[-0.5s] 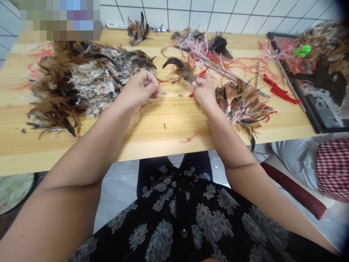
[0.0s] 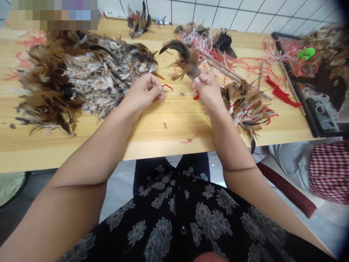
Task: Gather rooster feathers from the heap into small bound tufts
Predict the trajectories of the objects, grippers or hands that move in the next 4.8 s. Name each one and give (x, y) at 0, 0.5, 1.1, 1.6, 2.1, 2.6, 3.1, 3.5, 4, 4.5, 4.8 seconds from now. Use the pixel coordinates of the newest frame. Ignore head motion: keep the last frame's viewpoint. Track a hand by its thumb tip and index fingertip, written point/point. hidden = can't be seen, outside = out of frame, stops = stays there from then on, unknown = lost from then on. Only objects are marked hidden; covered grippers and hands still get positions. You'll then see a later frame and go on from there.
brown and black feather tuft: (191, 61) (197, 54) (194, 55) (185, 64) (174, 75) (180, 69) (174, 77) (175, 75) (174, 86) (163, 103) (178, 70)
single red string: (166, 86) (169, 82) (167, 85) (173, 84) (169, 85) (175, 90) (177, 94) (175, 91) (182, 95) (164, 87) (174, 89)
left hand: (168, 84)/(155, 86) (170, 82)/(158, 84) (169, 85)/(156, 86) (172, 82)/(162, 85) (174, 83)/(159, 88) (170, 95)/(166, 93) (170, 96)/(165, 99) (167, 84)/(161, 92) (170, 101)/(169, 104) (163, 85)/(160, 88) (174, 92)/(167, 96)

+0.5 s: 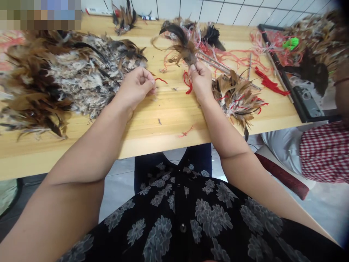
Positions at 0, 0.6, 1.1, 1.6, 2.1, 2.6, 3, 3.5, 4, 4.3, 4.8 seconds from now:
brown and black feather tuft: (185, 49) (183, 51) (174, 60) (164, 71) (170, 65) (164, 74) (165, 72) (165, 83) (155, 101) (168, 67) (166, 81)
single red string: (160, 79) (158, 82) (164, 81) (160, 82) (166, 87) (169, 91) (167, 88) (174, 91) (155, 84) (166, 86) (165, 89)
left hand: (160, 80)/(149, 82) (160, 83)/(147, 84) (163, 79)/(153, 82) (164, 80)/(150, 85) (161, 92)/(158, 91) (161, 93)/(157, 97) (157, 81)/(152, 89) (162, 98)/(161, 101) (154, 81)/(151, 85) (165, 88)/(159, 93) (170, 92)/(165, 99)

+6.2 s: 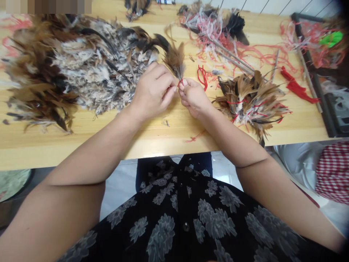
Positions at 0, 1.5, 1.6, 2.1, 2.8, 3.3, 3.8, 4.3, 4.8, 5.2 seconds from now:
brown and black feather tuft: (174, 59) (170, 59) (170, 59) (171, 59) (166, 62) (166, 61) (166, 59) (166, 59) (163, 63) (166, 58)
single red string: (180, 82) (175, 91) (176, 91) (176, 91) (176, 89) (176, 78) (177, 76) (174, 78) (175, 82) (173, 77)
left hand: (178, 85)/(172, 91) (180, 90)/(174, 87) (178, 86)/(174, 87) (177, 90)/(178, 85) (174, 96)/(176, 89) (176, 98)/(171, 89) (177, 92)/(169, 86) (173, 83)/(171, 83) (169, 94)/(164, 91) (172, 79)/(163, 79)
right hand: (177, 81)/(180, 87) (165, 87)/(175, 92) (165, 89)/(175, 93) (165, 89)/(174, 96) (165, 88)/(173, 96) (164, 85)/(173, 93) (161, 86)/(171, 90) (157, 83)/(171, 91) (152, 87)/(173, 98) (154, 84)/(173, 94)

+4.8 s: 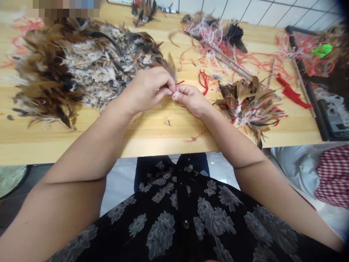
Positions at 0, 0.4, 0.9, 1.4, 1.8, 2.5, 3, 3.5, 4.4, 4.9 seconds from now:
brown and black feather tuft: (167, 66) (170, 62) (172, 61) (173, 63) (174, 60) (171, 57) (173, 57) (172, 61) (172, 55) (180, 55)
single red string: (178, 84) (176, 79) (176, 84) (177, 87) (176, 86) (176, 80) (175, 77) (179, 84) (177, 79) (178, 78)
left hand: (171, 96)/(167, 92) (175, 82)/(166, 81) (177, 85)/(174, 82) (176, 88)/(170, 82) (179, 85)/(172, 84) (176, 73)/(169, 76) (178, 80)/(176, 77) (178, 81)/(177, 82) (174, 78)/(173, 78) (179, 77)/(173, 75)
right hand: (156, 88)/(175, 99) (158, 85)/(175, 96) (157, 83)/(174, 94) (163, 88)/(174, 91) (169, 85)/(177, 90) (169, 84)/(177, 90) (171, 83)/(180, 88) (170, 84)/(178, 88) (170, 78)/(180, 88) (169, 85)/(177, 90)

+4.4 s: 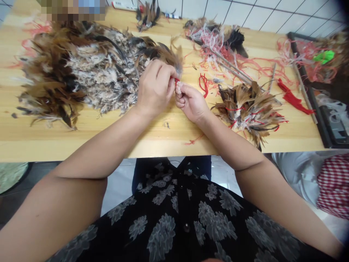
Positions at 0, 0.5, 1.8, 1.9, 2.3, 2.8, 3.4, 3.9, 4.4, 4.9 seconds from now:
brown and black feather tuft: (172, 60) (180, 60) (181, 72) (181, 72) (180, 77) (179, 88) (176, 86) (176, 70) (178, 70) (180, 75)
single red string: (177, 82) (178, 82) (174, 89) (174, 89) (176, 90) (174, 90) (175, 90) (174, 88) (177, 91) (177, 90)
left hand: (174, 81)/(173, 81) (179, 80)/(173, 79) (176, 89)/(170, 85) (176, 90)/(170, 85) (175, 91)/(169, 86) (170, 86)/(163, 88) (176, 83)/(163, 85) (177, 85)/(162, 84) (177, 88)/(166, 90) (180, 86)/(163, 87)
right hand: (170, 81)/(180, 92) (169, 88)/(176, 94) (171, 86)/(169, 87) (171, 86)/(170, 88) (175, 89)/(175, 91) (181, 89)/(184, 90) (177, 90)/(176, 92) (172, 84)/(175, 88) (165, 82)/(178, 92) (175, 83)/(182, 90)

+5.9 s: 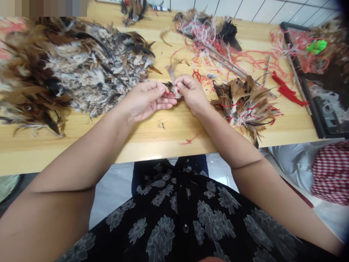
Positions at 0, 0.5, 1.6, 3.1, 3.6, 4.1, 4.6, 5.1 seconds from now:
brown and black feather tuft: (172, 86) (166, 74) (157, 66) (238, 92) stops
single red string: (170, 93) (166, 90) (163, 88) hidden hidden hidden hidden hidden
single brown feather: hidden (179, 70) (173, 81) hidden (187, 83) (178, 84) (165, 74) (176, 76)
left hand: (174, 82)/(165, 92) (173, 91)/(158, 88) (167, 91)/(145, 79) (229, 93)/(234, 89) (176, 91)/(171, 84) (183, 92)/(168, 93) (168, 92)/(155, 92) (129, 57)/(120, 60)
right hand: (168, 80)/(174, 87) (155, 81)/(165, 85) (167, 67)/(178, 78) (169, 66)/(173, 74) (174, 62)/(180, 78) (173, 70)/(174, 75) (154, 99)/(166, 101) (166, 87)/(173, 96)

